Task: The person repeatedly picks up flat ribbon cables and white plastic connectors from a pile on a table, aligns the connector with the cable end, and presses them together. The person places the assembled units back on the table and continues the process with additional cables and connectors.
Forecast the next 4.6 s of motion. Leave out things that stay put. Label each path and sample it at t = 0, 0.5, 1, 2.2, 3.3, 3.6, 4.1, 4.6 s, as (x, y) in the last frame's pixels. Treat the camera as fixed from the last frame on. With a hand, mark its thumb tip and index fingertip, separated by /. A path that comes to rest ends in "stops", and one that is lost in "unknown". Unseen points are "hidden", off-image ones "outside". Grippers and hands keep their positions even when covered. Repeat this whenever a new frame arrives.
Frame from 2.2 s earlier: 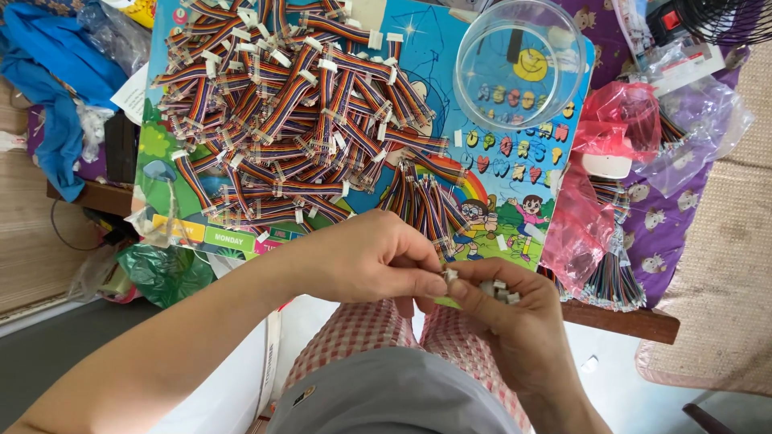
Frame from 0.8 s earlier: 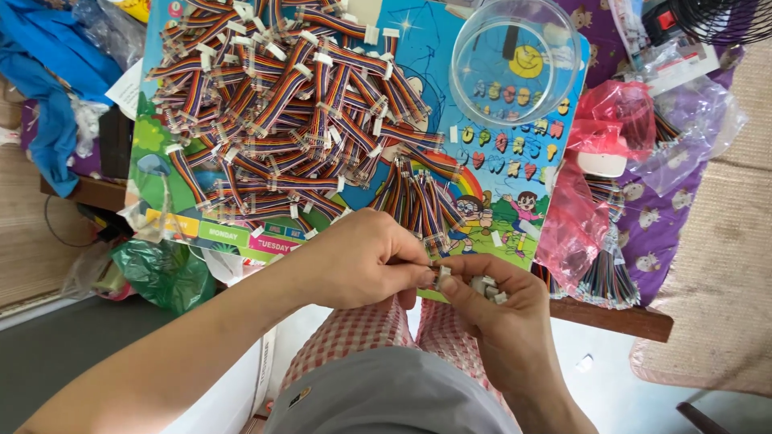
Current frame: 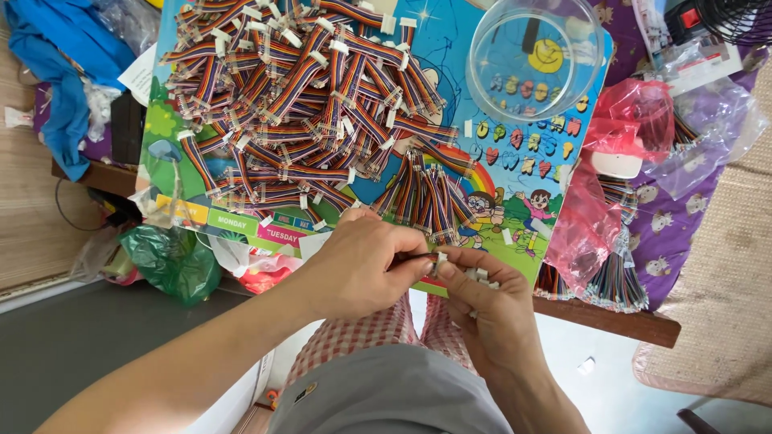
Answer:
rainbow ribbon cable: (444, 154) (444, 154) hidden (468, 216) (430, 307) (420, 308) (417, 307) (406, 287)
handful of white plastic connectors: (481, 278) (517, 271) (499, 255) (494, 293) (524, 277) (516, 272) (508, 297) (491, 297)
left hand: (430, 262)/(412, 278) (396, 180)/(399, 180) (486, 201)/(484, 191) (466, 238)/(486, 229) (466, 277)/(469, 293) (461, 281)/(472, 291) (469, 279)/(412, 294) (455, 265)/(464, 269)
right hand: (443, 268)/(440, 255) (524, 224)/(497, 235) (524, 207)/(477, 213) (474, 249)/(473, 265) (471, 251)/(460, 251) (463, 250)/(457, 245) (481, 256)/(468, 261) (497, 234)/(453, 239)

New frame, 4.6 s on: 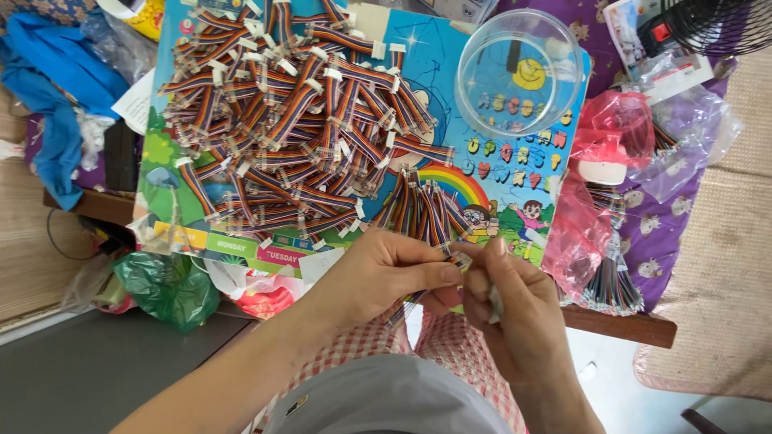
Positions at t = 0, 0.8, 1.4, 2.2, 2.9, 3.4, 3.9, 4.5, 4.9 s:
rainbow ribbon cable: (413, 298) (434, 286) (421, 295) (423, 295) (435, 287) (433, 274) (439, 273) stops
handful of white plastic connectors: (495, 304) (506, 288) (515, 292) (513, 296) (504, 297) (502, 294) (510, 286) (506, 291) (500, 300)
left hand: (458, 274)/(466, 277) (455, 294)/(455, 316) (452, 299)/(436, 318) (454, 301)/(435, 316) (444, 301)/(425, 312) (443, 284)/(421, 300) (452, 263)/(435, 287) (450, 279)/(422, 308) (442, 282)/(402, 289)
right hand: (496, 242)/(453, 249) (468, 280)/(461, 266) (476, 297)/(464, 282) (478, 301)/(467, 284) (463, 299)/(458, 288) (456, 286)/(457, 278) (467, 276)/(465, 267) (459, 283)/(461, 275) (455, 290)/(456, 280)

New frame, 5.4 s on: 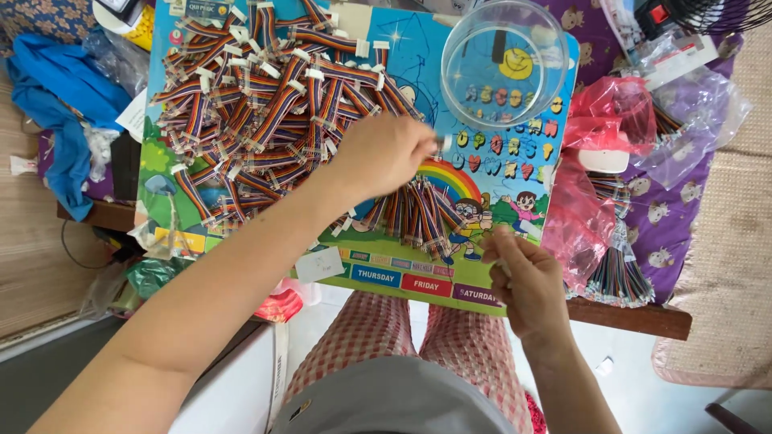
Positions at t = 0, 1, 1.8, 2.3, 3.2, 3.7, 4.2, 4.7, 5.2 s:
rainbow ribbon cable: (425, 143) (418, 110) stops
rainbow ribbon cable: hidden (482, 227) (455, 274) (437, 296) (444, 276) (441, 279) (423, 292) (428, 291) (439, 281)
handful of white plastic connectors: hidden hidden (531, 306) (517, 305) (494, 302) (504, 297) (520, 301) (508, 301) (502, 298)
left hand: (425, 153)/(421, 171) (480, 250)/(484, 257) (477, 261)/(493, 260) (480, 277)/(491, 276) (458, 289)/(461, 305) (462, 293)/(456, 310) (454, 299)/(439, 317) (448, 303)/(442, 311) (448, 290)/(437, 302)
right hand: (501, 230)/(482, 243) (476, 263)/(472, 271) (510, 266)/(489, 255) (483, 255)/(465, 253) (472, 278)/(461, 259) (472, 288)/(466, 278) (472, 298)/(465, 285) (470, 303)/(465, 291) (459, 293)/(458, 286)

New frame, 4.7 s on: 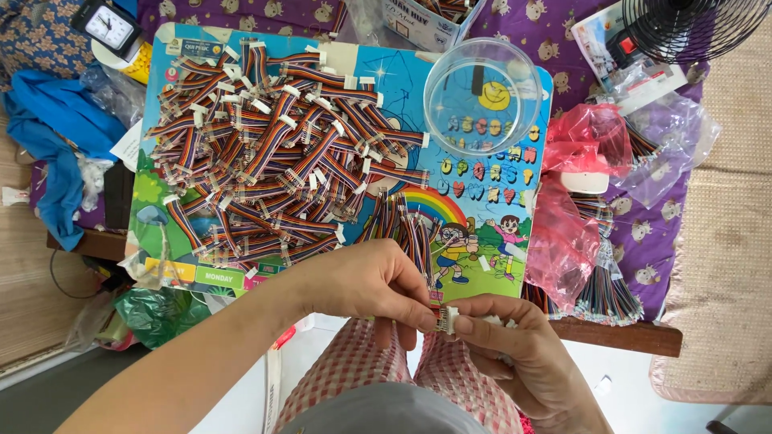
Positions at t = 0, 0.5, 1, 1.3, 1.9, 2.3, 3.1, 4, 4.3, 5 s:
rainbow ribbon cable: (416, 316) (428, 306) (422, 309) (430, 303) (428, 291) (445, 275) (397, 151) (411, 154) stops
rainbow ribbon cable: hidden hidden hidden hidden hidden hidden hidden (434, 270) (447, 327) (435, 308)
handful of white plastic connectors: (497, 323) (491, 320) (495, 314) (495, 311) (482, 308) (501, 300) hidden hidden hidden (494, 332)
left hand: (436, 328)/(430, 336) (436, 315)/(426, 327) (436, 307)/(425, 332) (433, 308)/(433, 327) (435, 293)/(408, 316) (440, 284)/(433, 278) (407, 212)/(394, 219) (444, 249)/(458, 251) (473, 312)/(448, 333) (448, 312)/(451, 330)
right hand: (459, 326)/(455, 314) (448, 316)/(448, 309) (455, 310)/(454, 297) (458, 308)/(455, 300) (447, 300)/(445, 292) (464, 286)/(461, 279) (446, 276)/(437, 282) (433, 307)/(426, 312) (488, 289)/(461, 283) (472, 307)/(464, 298)

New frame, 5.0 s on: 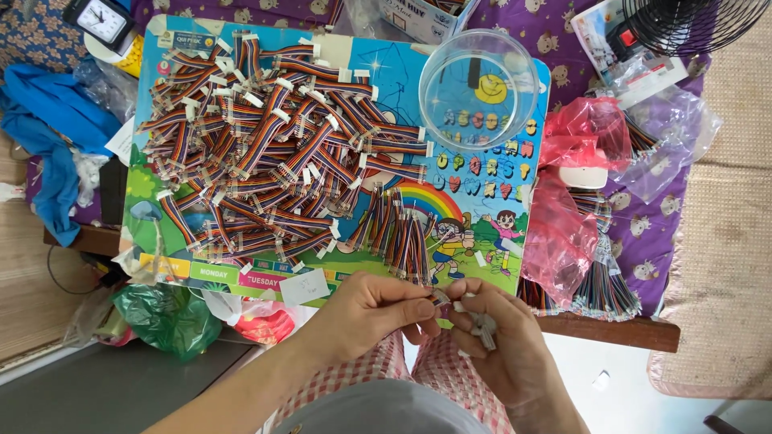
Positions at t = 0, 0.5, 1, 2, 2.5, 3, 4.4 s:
rainbow ribbon cable: (422, 304) (412, 302) (415, 316) (397, 315) (398, 316) (399, 311) (416, 307)
handful of white plastic connectors: (482, 328) (479, 308) (481, 319) (493, 317) stops
left hand: (434, 308)/(438, 326) (428, 313)/(436, 323) (433, 329)/(431, 345) (424, 324)/(412, 337) (424, 324)/(413, 335) (427, 316)/(423, 328) (430, 316)/(417, 329)
right hand: (461, 302)/(453, 293) (446, 299)/(441, 294) (439, 300)/(420, 306) (452, 325)/(443, 306) (451, 326)/(444, 307) (452, 318)/(446, 295) (449, 324)/(447, 308)

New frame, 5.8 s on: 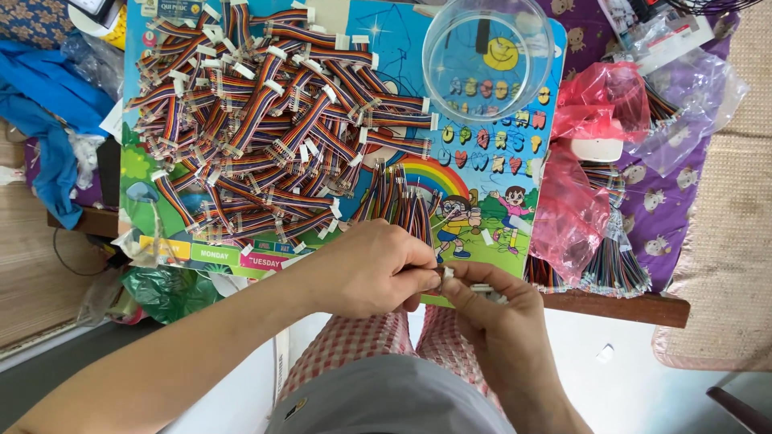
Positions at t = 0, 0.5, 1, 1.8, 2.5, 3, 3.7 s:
rainbow ribbon cable: (428, 272) (401, 111) (394, 117) stops
rainbow ribbon cable: hidden hidden (423, 226) (424, 220) (428, 251) (431, 321) (437, 278)
handful of white plastic connectors: (487, 293) (475, 289) (464, 285) hidden hidden (520, 285) (494, 310)
left hand: (436, 278)/(408, 301) (406, 174)/(399, 176) (425, 236)/(422, 245) (447, 248)/(460, 244) (430, 216)/(448, 220) (462, 295)/(476, 303) (450, 280)/(456, 300)
right hand: (448, 285)/(446, 272) (478, 229)/(489, 222) (450, 261)/(444, 277) (439, 264)/(431, 277) (435, 292)/(428, 294) (462, 266)/(451, 259) (474, 291)/(450, 268)

